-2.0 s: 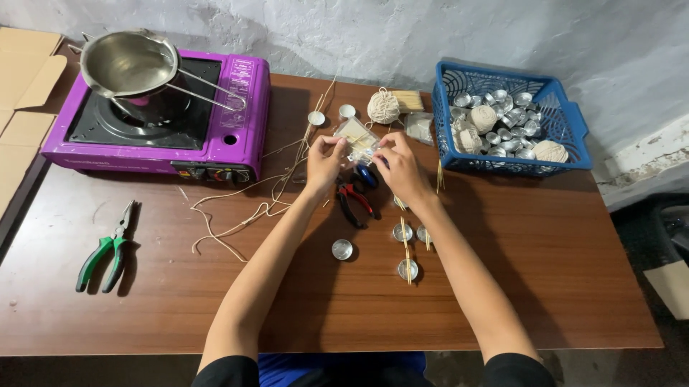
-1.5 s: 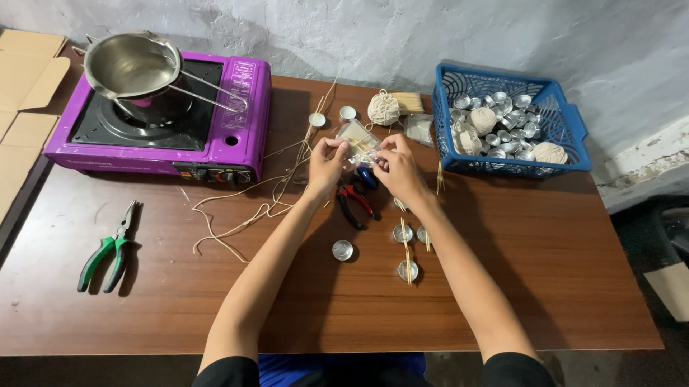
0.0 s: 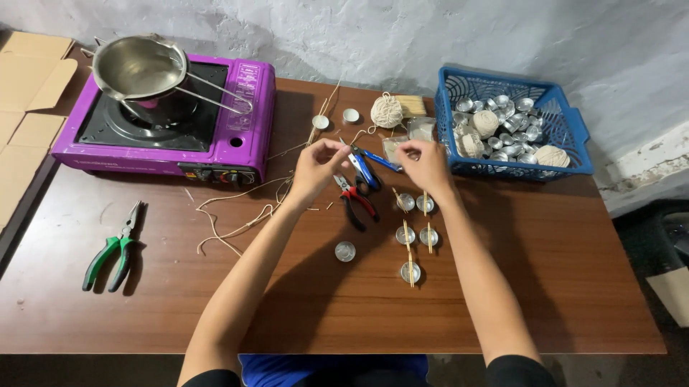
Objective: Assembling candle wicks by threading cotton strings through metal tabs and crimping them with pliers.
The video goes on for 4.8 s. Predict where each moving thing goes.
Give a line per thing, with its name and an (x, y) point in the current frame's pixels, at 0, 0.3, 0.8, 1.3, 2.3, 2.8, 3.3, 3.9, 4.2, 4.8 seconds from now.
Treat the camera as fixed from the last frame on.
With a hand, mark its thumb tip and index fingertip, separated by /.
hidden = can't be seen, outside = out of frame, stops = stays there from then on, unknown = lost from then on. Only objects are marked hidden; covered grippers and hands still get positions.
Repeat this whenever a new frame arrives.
short waxed wick: hidden (372, 167) (373, 183) (363, 194) (376, 199) stops
left hand: (349, 149)/(347, 148) (362, 153)/(361, 153) (363, 173)/(360, 169) (360, 186)/(358, 179) (372, 197)/(368, 187) (378, 205)/(377, 197) (371, 209)/(377, 202) (381, 205)/(380, 202) stops
right hand: (396, 152)/(395, 151) (379, 176)/(376, 172) (376, 188)/(377, 176) (365, 202)/(366, 194) (382, 204)/(380, 194) (383, 206)/(379, 196) (381, 207)/(377, 199) (385, 209)/(379, 206) (388, 206)/(382, 210) (383, 204)/(376, 205)

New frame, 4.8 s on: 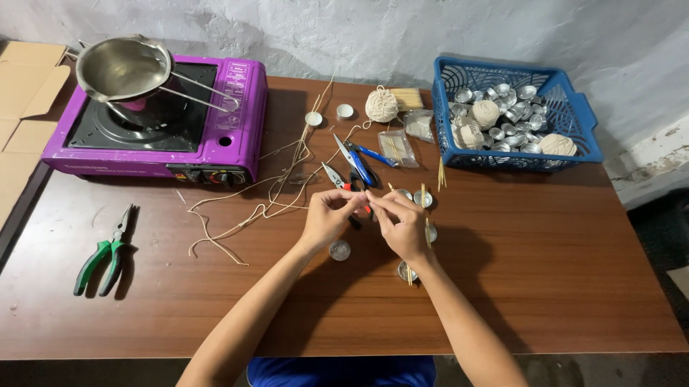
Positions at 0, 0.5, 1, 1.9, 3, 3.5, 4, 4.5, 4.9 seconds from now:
short waxed wick: (367, 193) (368, 192) (368, 191) (365, 193) (352, 219) (364, 198) stops
left hand: (370, 196)/(370, 193) (371, 195)/(370, 190) (369, 197)/(368, 192) (362, 204)/(359, 202) (354, 217)/(356, 216) (368, 202)/(367, 200) (365, 201)/(371, 195) (365, 204)/(360, 194) (368, 200)/(363, 193)
right hand: (373, 199)/(365, 200) (373, 201)/(364, 193) (374, 200)/(367, 188) (377, 199)/(369, 190) (361, 218)/(358, 217) (374, 204)/(365, 197) (376, 197)/(369, 192) (365, 203)/(359, 199) (370, 202)/(363, 196)

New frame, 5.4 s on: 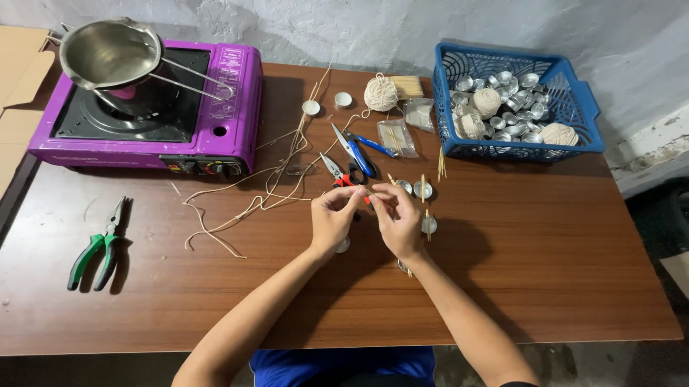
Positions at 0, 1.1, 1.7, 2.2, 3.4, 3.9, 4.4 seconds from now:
red and black pliers: (346, 181) (346, 181) (346, 181) (345, 183) (361, 191) stops
short waxed wick: (368, 191) (366, 188) (364, 186) (322, 158) (333, 159) stops
left hand: (369, 190)/(367, 186) (368, 192)/(365, 185) (367, 190)/(366, 182) (320, 158)/(320, 148) (329, 162)/(309, 143) (331, 163)/(310, 142) (334, 165)/(313, 142)
right hand: (372, 195)/(374, 185) (374, 194)/(367, 187) (366, 194)/(366, 182) (343, 202)/(357, 189) (367, 200)/(370, 210) (367, 210)/(369, 207) (361, 207)/(367, 198)

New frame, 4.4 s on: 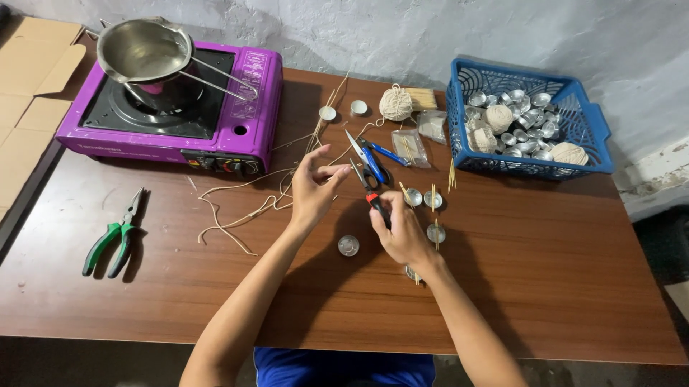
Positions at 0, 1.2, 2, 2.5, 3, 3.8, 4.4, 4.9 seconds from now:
red and black pliers: (372, 198) (387, 197) stops
short waxed wick: (350, 167) (359, 172) stops
left hand: (349, 171)/(329, 147) (347, 171)/(360, 169) (359, 177)/(363, 170) (359, 180)/(361, 168) (360, 176)/(363, 172) (358, 177)/(360, 175) stops
right hand: (373, 213)/(379, 204) (383, 204)/(388, 214) (384, 207)/(384, 214) (384, 205)/(387, 218) (382, 207)/(391, 222) (382, 207)/(390, 217) (381, 212)/(388, 223) (380, 210)/(389, 223)

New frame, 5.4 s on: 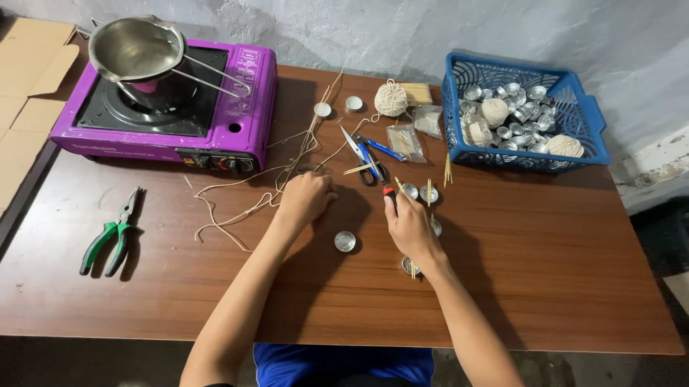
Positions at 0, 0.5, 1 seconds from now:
left hand: (332, 197)/(327, 191) (333, 167)/(333, 166) (340, 169)/(338, 169)

